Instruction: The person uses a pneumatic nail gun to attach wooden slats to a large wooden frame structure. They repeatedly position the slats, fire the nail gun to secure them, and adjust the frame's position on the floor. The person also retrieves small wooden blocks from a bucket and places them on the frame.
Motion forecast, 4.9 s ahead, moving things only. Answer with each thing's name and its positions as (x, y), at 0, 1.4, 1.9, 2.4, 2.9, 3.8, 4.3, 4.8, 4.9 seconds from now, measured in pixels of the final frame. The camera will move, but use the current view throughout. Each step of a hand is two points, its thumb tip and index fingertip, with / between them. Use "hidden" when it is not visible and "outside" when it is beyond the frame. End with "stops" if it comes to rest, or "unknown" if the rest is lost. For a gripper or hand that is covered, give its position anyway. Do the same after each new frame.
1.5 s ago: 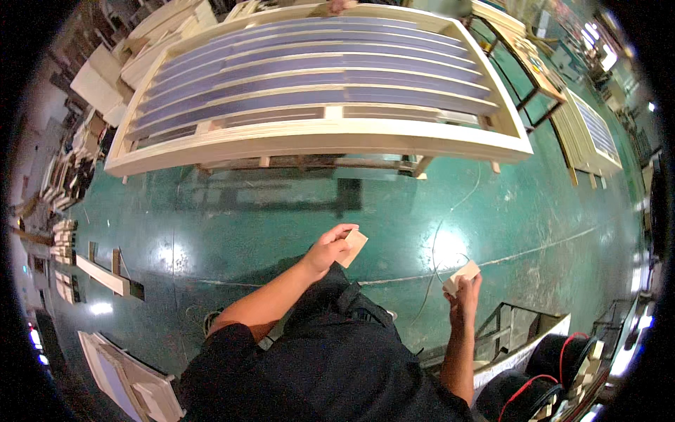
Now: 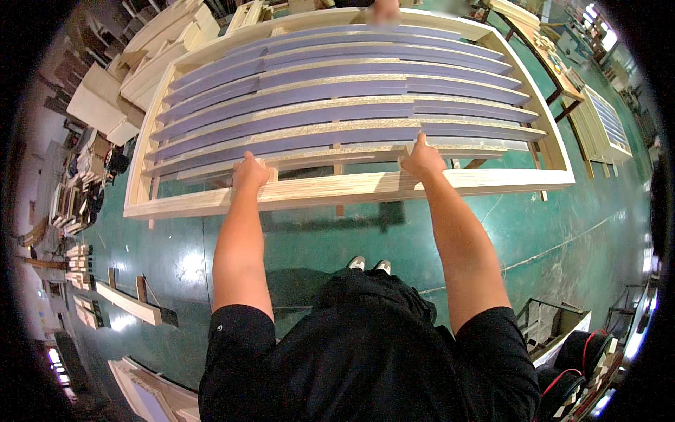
small wooden block: (269, 175) (269, 174) (273, 172) (270, 177) (273, 175) (269, 171) (259, 173) (249, 175) (249, 175)
left hand: (267, 170)/(247, 155) (263, 171)/(248, 155) (274, 165)/(253, 153) (260, 174)/(246, 155) (263, 172)/(250, 156) (256, 162)/(243, 149) (338, 128)/(331, 115) (420, 310)/(418, 300) (411, 305)/(407, 296)
right hand: (407, 159)/(424, 137) (411, 161)/(426, 137) (408, 161)/(431, 139) (409, 155)/(419, 143) (409, 154)/(421, 144) (399, 159)/(422, 141) (439, 398)/(444, 404) outside outside

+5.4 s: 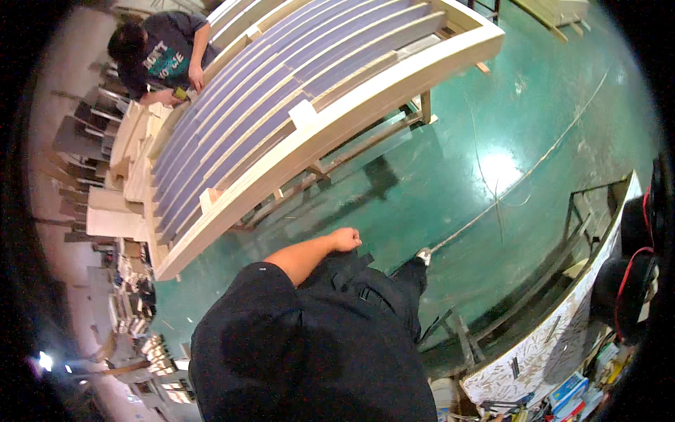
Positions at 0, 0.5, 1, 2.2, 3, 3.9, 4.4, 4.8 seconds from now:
yellow and black pneumatic nail gun: (495, 351) (427, 227) (213, 169) (203, 195) (201, 196) (234, 179) (313, 123) (311, 96)
left hand: (360, 244)/(356, 241) (286, 230)/(289, 224) (221, 233)/(211, 201) (223, 220)/(213, 200) (223, 223)/(216, 200) (224, 225)/(217, 199) (214, 212)/(213, 187) (303, 146)/(294, 102)
right hand: (504, 403)/(503, 401) (436, 247)/(447, 234) (233, 187)/(241, 175) (218, 196)/(220, 187) (215, 198)/(219, 187) (250, 184)/(254, 174) (334, 139)/(335, 128) (345, 99)/(327, 94)

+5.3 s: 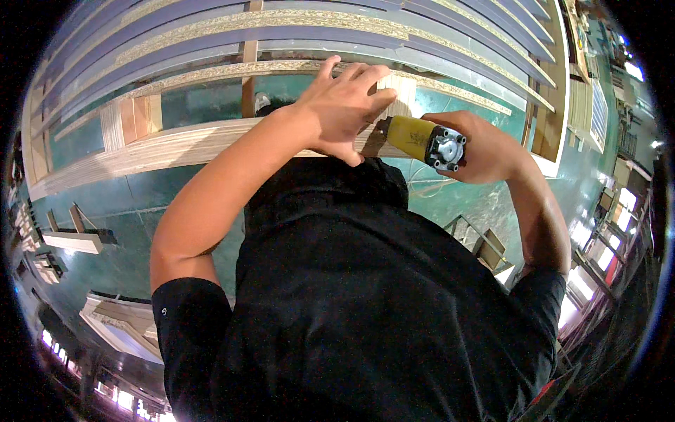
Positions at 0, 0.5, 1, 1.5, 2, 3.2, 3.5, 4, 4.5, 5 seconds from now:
yellow and black pneumatic nail gun: (424, 140) (425, 142) (436, 145) (456, 159) (446, 196) (331, 329) (343, 328) (352, 324) (353, 325) (348, 323)
left hand: (351, 150)/(393, 92) (353, 149)/(390, 92) (349, 151)/(390, 92) (350, 150)/(388, 89) (344, 158)/(375, 130) (354, 60)/(366, 32) (352, 41)/(348, 19) (365, 45)/(356, 24) (342, 67)/(345, 50) (374, 96)/(371, 77)
right hand: (444, 172)/(420, 122) (444, 174)/(420, 120) (453, 180)/(431, 128) (466, 190)/(453, 144) (436, 223)/(429, 194) (329, 327)/(328, 331) (338, 328)/(337, 332) (345, 322)/(347, 329) (350, 324)/(352, 328) (340, 321)/(345, 333)

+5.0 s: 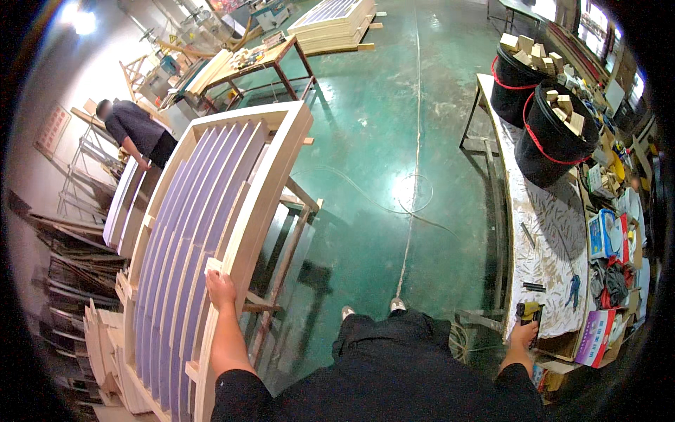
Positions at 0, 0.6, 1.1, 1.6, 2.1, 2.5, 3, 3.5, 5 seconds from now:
yellow and black pneumatic nail gun: (528, 312) (518, 296) (443, 234) (410, 240) (420, 238) (434, 229) (447, 215) (466, 225) hidden
left hand: (225, 274)/(217, 274) (224, 279)/(216, 277) (397, 267)/(417, 270) (399, 255)/(407, 262) (434, 282)/(424, 263) (438, 318)/(438, 281) (418, 333)/(427, 274) (408, 307)/(409, 257) (291, 319)/(289, 316)
right hand: (521, 322)/(540, 318) (505, 315)/(513, 312) (444, 256)/(444, 246) (417, 245)/(406, 257) (428, 240)/(413, 250) (436, 236)/(425, 244) (449, 230)/(441, 235) (462, 245)/(462, 241) (355, 275)/(347, 269)

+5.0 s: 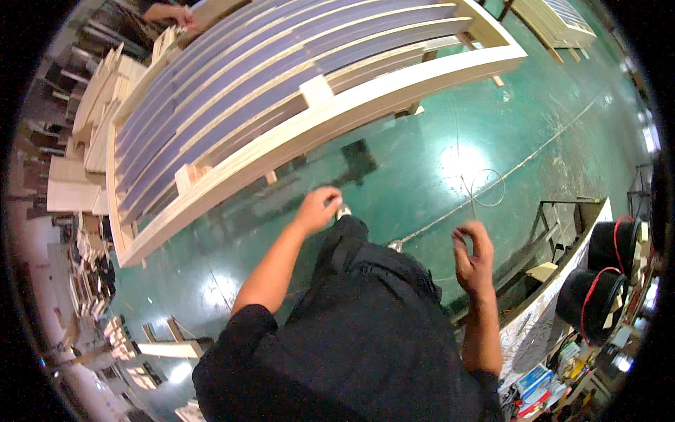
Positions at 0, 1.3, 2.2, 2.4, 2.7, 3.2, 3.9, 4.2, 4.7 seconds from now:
long purple-faced wooden slat: hidden hidden hidden hidden hidden outside (245, 42) (224, 77) (217, 129)
left hand: (340, 202)/(338, 196) (210, 166)/(209, 166) (217, 170)/(214, 172) (217, 171)/(215, 172) (217, 167)/(214, 168) (217, 161)/(215, 165) (217, 161)/(215, 165) (202, 137)/(196, 134) (225, 134)/(222, 131)
right hand: (458, 240)/(460, 229) (337, 92)/(344, 93) (324, 100)/(330, 97) (327, 101)/(330, 94) (328, 99)/(331, 92) (329, 94)/(329, 84) (247, 38)/(236, 33) (242, 63)/(231, 60) (246, 117)/(236, 112)

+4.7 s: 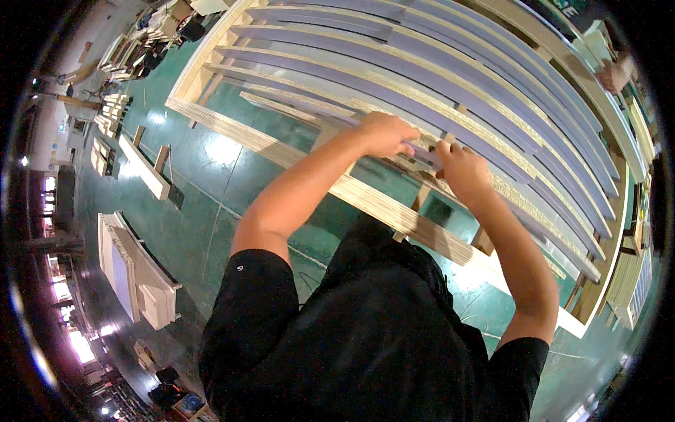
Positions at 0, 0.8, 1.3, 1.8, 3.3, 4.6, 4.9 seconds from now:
yellow and black pneumatic nail gun: hidden hidden hidden hidden outside (394, 331) (426, 296)
long purple-faced wooden slat: (417, 150) (398, 159) (409, 168) (431, 173) hidden (411, 164) (411, 164)
left hand: (412, 155)/(410, 141) (379, 153)/(382, 149) (395, 160)/(398, 155) (368, 150)/(374, 139) (385, 116)/(387, 98) (380, 157)/(387, 142) (376, 158)/(386, 141)
right hand: (445, 169)/(443, 150) (418, 174)/(419, 164) (435, 185)/(437, 173) (405, 165)/(408, 158) (366, 390)/(367, 395) (381, 341)/(392, 329) (403, 314)/(416, 297)

